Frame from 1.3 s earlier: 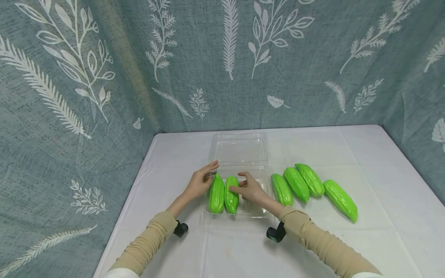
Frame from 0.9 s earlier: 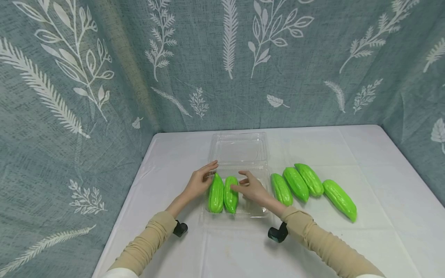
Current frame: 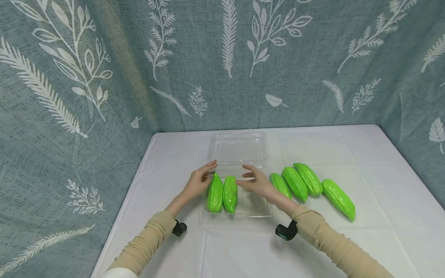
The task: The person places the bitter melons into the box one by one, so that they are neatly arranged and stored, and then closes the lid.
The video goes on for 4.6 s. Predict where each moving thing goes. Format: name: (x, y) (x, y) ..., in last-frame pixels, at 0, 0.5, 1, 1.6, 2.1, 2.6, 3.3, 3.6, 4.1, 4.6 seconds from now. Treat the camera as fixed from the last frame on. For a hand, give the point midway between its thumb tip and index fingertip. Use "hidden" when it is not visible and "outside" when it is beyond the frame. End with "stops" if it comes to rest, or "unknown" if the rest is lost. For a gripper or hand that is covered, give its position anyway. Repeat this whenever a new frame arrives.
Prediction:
right hand: (231, 172) (236, 169) (241, 166) (254, 162) (267, 158) (286, 152) (311, 146) (318, 146) (325, 150) (329, 154)

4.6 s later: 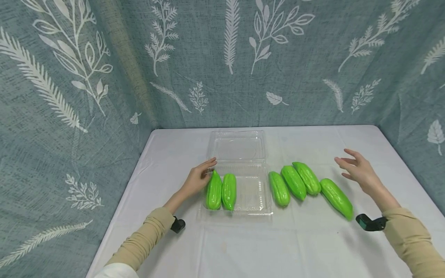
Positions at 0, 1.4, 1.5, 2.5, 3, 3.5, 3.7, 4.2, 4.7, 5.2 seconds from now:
green bitter melon: (337, 198) (337, 198) (337, 198) (339, 192) (340, 191) (342, 182) (342, 176) (342, 167) (337, 165) (327, 165)
right hand: (328, 153) (311, 183) (311, 183) (312, 179) (313, 177) (319, 166) (321, 161) (324, 152) (320, 150) (311, 149)

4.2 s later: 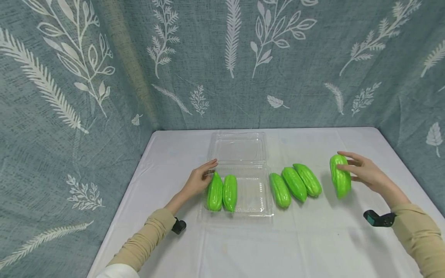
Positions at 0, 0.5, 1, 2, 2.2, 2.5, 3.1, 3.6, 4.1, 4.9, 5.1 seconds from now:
green bitter melon: (341, 175) (335, 173) (325, 172) (304, 170) (300, 169) (294, 168) (282, 166) (272, 170) (263, 172) (251, 181) (251, 183)
right hand: (324, 158) (320, 156) (311, 154) (295, 152) (291, 151) (285, 150) (274, 150) (265, 153) (255, 156) (243, 163) (242, 165)

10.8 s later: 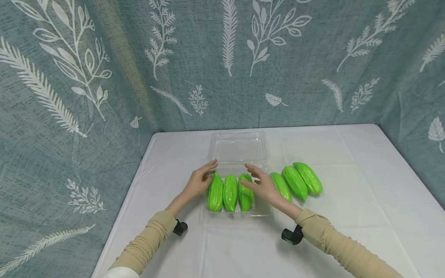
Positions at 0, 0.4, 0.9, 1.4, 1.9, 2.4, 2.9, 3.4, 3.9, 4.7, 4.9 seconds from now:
right hand: (234, 171) (238, 170) (245, 166) (259, 158) (276, 152) (288, 149) (296, 148) (292, 157) (289, 165) stops

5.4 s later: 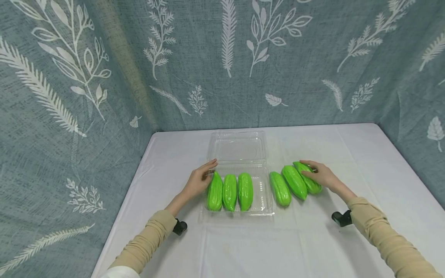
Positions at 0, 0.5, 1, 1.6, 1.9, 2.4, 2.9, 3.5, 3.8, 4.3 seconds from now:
green bitter melon: (309, 178) (309, 177) (312, 172) (316, 168) (319, 165) (317, 165) (310, 164) (299, 166) (294, 167) (285, 171)
right hand: (289, 165) (291, 164) (294, 159) (300, 155) (303, 152) (302, 152) (296, 152) (286, 152) (281, 154) (272, 158)

